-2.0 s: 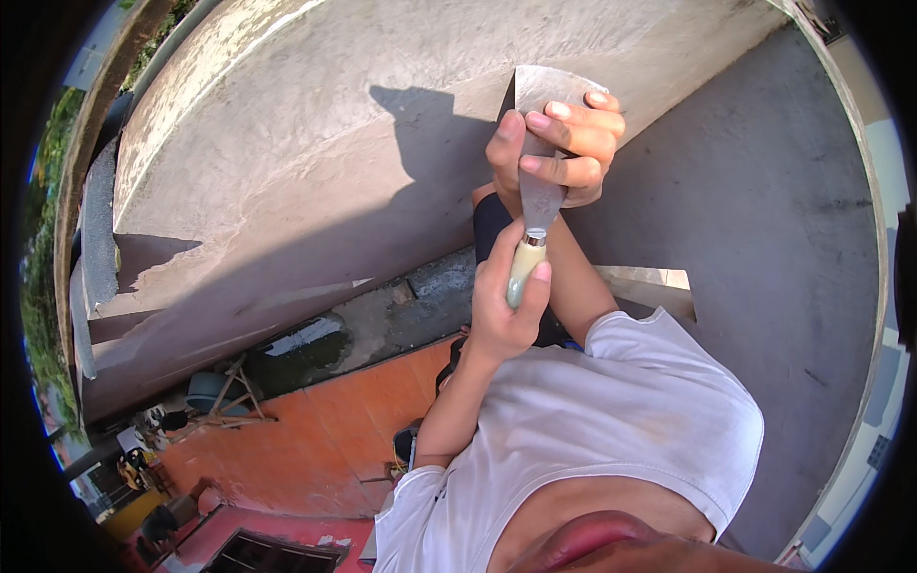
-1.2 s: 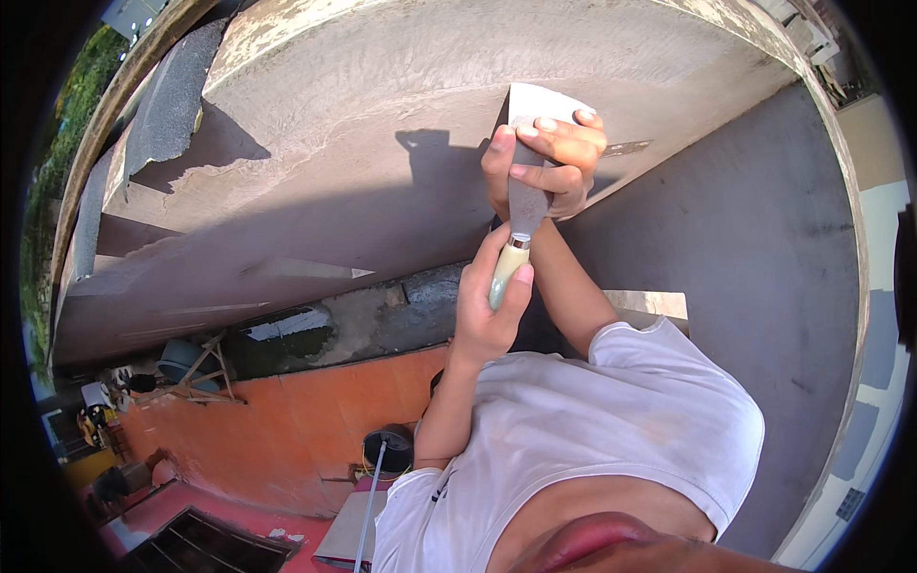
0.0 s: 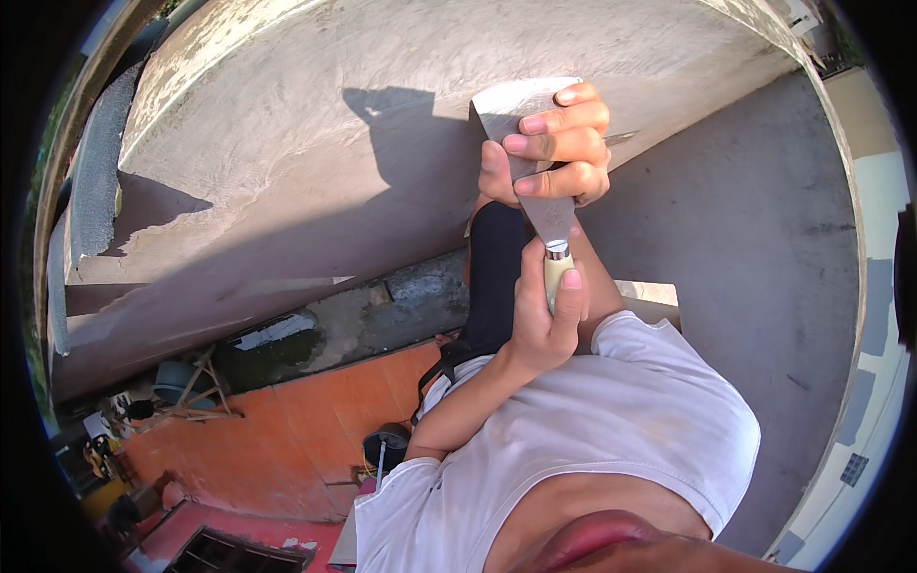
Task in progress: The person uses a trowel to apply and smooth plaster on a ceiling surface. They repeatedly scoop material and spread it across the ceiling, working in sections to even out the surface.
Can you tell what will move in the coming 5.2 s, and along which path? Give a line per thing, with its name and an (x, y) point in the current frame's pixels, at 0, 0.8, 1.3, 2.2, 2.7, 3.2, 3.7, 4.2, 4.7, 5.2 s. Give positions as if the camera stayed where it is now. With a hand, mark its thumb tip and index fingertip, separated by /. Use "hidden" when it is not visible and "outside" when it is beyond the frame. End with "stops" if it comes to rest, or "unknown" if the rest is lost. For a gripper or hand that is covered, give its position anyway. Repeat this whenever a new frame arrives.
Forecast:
metal putty knife with cream handle: (546, 203) (547, 201) (546, 199) (535, 200) (521, 185) (554, 197) (536, 195) (568, 204) (552, 207) (539, 207)
left hand: (574, 274)/(568, 227) (582, 271)/(571, 224) (575, 270)/(566, 226) (568, 266)/(563, 225) (521, 261)/(528, 222) (567, 270)/(566, 223) (551, 265)/(549, 221) (587, 282)/(584, 231) (576, 284)/(573, 233) (556, 276)/(550, 233)
right hand: (478, 147)/(520, 184) (477, 144)/(523, 180) (476, 146)/(520, 179) (471, 136)/(516, 175) (469, 109)/(506, 160) (505, 134)/(538, 173) (479, 131)/(517, 171) (510, 135)/(547, 177) (490, 148)/(533, 183) (478, 139)/(523, 182)

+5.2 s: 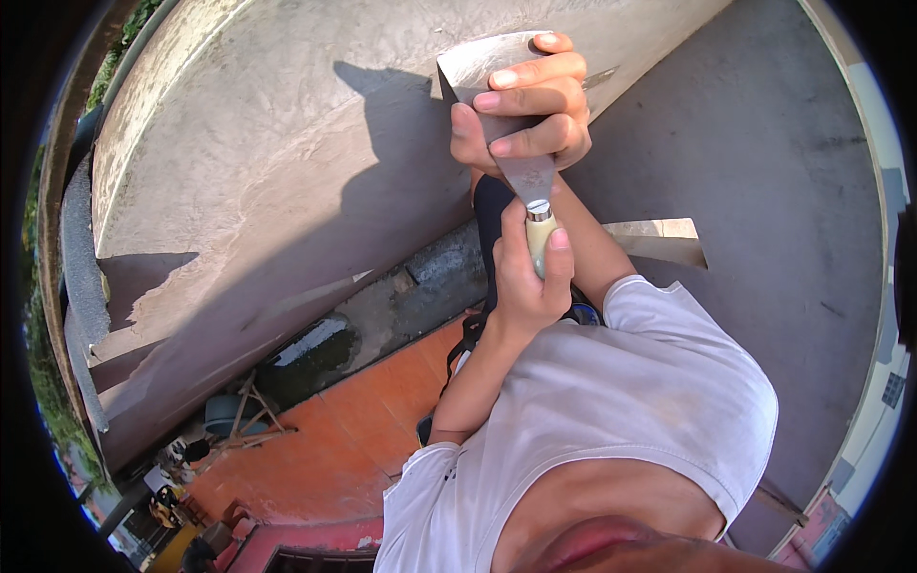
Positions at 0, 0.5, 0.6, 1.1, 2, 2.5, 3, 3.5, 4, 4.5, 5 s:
metal putty knife with cream handle: (524, 166) (474, 178) (486, 183) (518, 173) (461, 167) (459, 170) (410, 261) (365, 414) (414, 375) (412, 418) (320, 478)
left hand: (560, 234)/(545, 189) (524, 244)/(515, 197) (532, 247)/(524, 197) (554, 242)/(547, 196) (509, 240)/(498, 188) (495, 248)/(487, 198) (421, 306)/(434, 268) (373, 415)/(376, 406) (424, 385)/(428, 372) (418, 424)/(425, 409) (337, 489)/(331, 471)
right hand: (441, 112)/(498, 145) (388, 135)/(456, 166) (399, 136)/(463, 167) (436, 119)/(491, 151) (358, 116)/(423, 152) (374, 114)/(430, 143) (412, 249)/(395, 244) (469, 213)/(464, 202) (508, 289)/(503, 281) (475, 317)/(484, 309) (302, 388)/(293, 388)

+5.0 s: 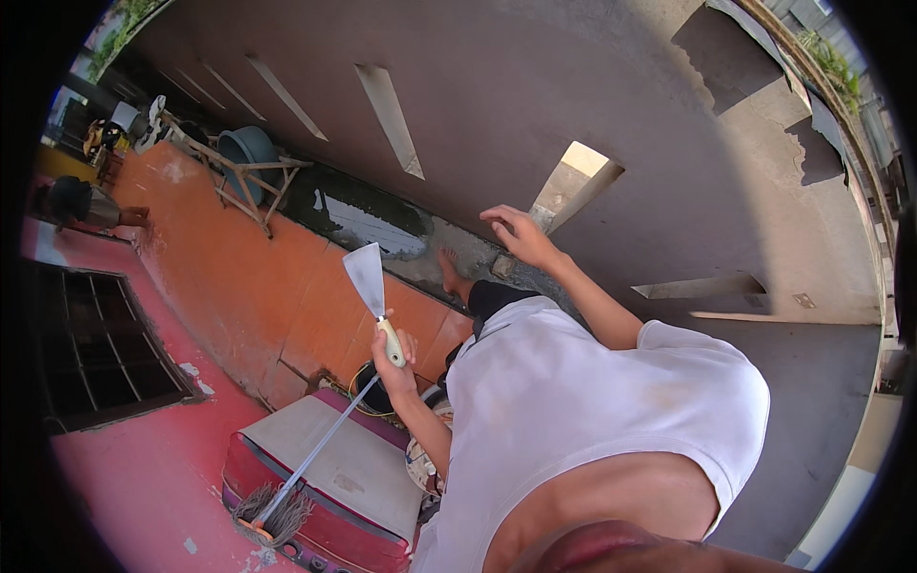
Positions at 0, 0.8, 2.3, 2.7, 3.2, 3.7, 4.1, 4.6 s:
metal putty knife with cream handle: (375, 301) (475, 86) (503, 91) (495, 89) (478, 68) (491, 80) (491, 68) (485, 48)
left hand: (379, 331)/(394, 310) (446, 110)/(466, 131) (471, 108)/(480, 149) (464, 107)/(472, 149) (448, 92)/(458, 136) (466, 102)/(473, 139) (466, 92)/(481, 126) (461, 77)/(474, 108)
right hand: (499, 228)/(487, 217) (488, 72)/(495, 72) (500, 68)/(502, 73) (494, 62)/(495, 71) (477, 40)/(475, 57) (492, 48)/(492, 56) (494, 33)/(493, 45) (493, 12)/(491, 27)

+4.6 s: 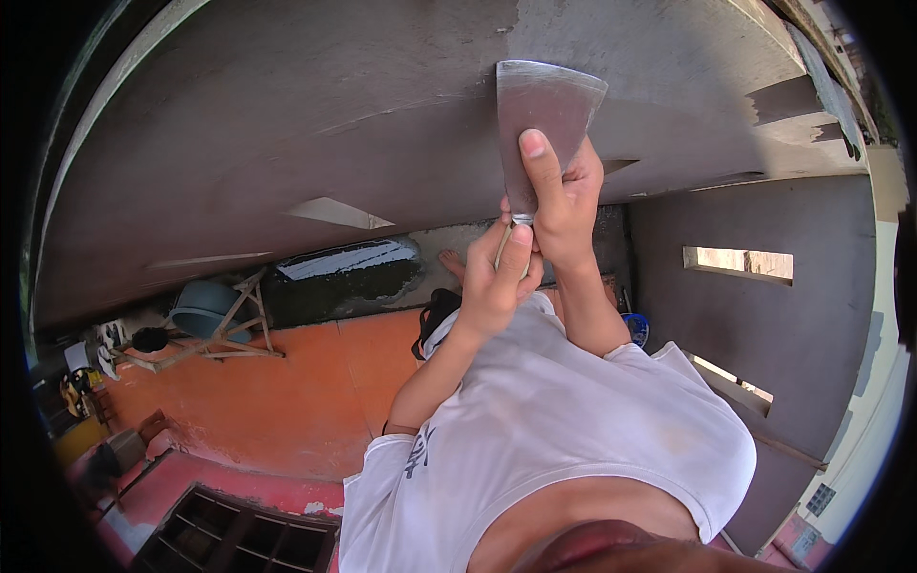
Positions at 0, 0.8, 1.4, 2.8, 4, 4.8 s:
metal putty knife with cream handle: (529, 172) (547, 105) (545, 132) (555, 139) (560, 136) (561, 128)
left hand: (519, 228)/(542, 247) (531, 188)/(547, 217) (531, 229)/(552, 252) (538, 221)/(569, 248) (527, 219)/(560, 251) (519, 207)/(557, 243)
right hand: (536, 125)/(517, 131) (576, 27)/(541, 55) (558, 82)/(534, 99) (575, 73)/(542, 106) (596, 71)/(536, 74) (593, 56)/(538, 57)

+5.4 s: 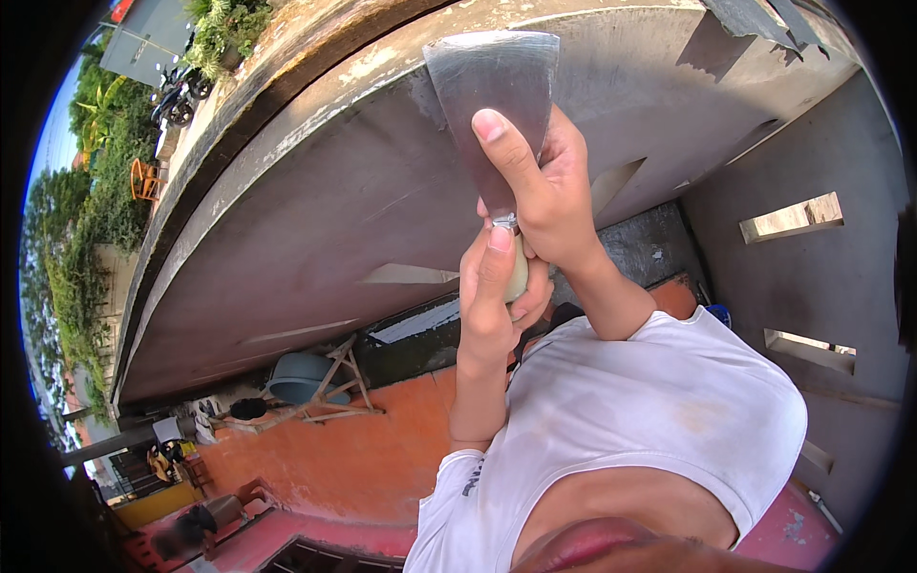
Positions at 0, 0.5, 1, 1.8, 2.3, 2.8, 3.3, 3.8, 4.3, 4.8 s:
metal putty knife with cream handle: (499, 165) (506, 183) (507, 180) (492, 182) (493, 184) (492, 185) (493, 187) (495, 181) (537, 255) (529, 216)
right hand: (488, 114)/(469, 119) (496, 140)/(482, 143) (492, 139)/(486, 145) (469, 146)/(467, 152) (471, 150)/(468, 158) (471, 143)/(469, 154) (473, 146)/(467, 155) (474, 142)/(464, 149) (523, 228)/(524, 234) (493, 172)/(499, 187)

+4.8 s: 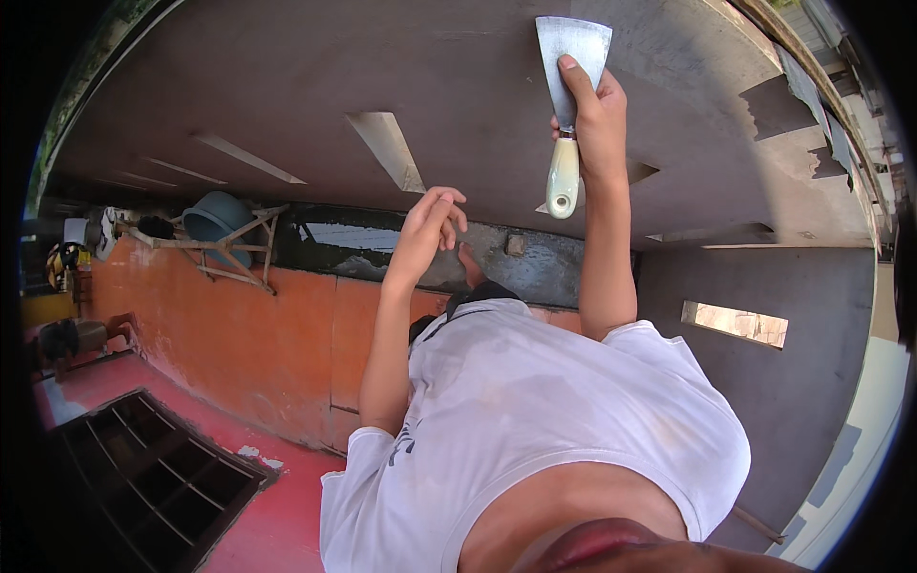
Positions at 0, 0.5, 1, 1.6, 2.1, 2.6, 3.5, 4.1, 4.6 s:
metal putty knife with cream handle: (569, 112) (559, 261) (553, 310) (574, 298) (599, 284) (601, 258) (580, 195) (614, 124) (618, 120)
left hand: (445, 194)/(464, 201) (393, 306)/(402, 296) (427, 317)/(432, 301) (498, 330)/(494, 330) (522, 328)/(530, 319) (575, 251)/(574, 238) (510, 142)/(519, 151) (626, 154)/(595, 85) (644, 161)/(602, 81)
right hand: (568, 57)/(558, 77) (559, 350)/(562, 356) (548, 313)/(554, 316) (570, 356)/(573, 357) (605, 311)/(609, 289) (604, 290)/(614, 257) (620, 220)/(582, 211) (628, 153)/(599, 133) (629, 156)/(610, 136)

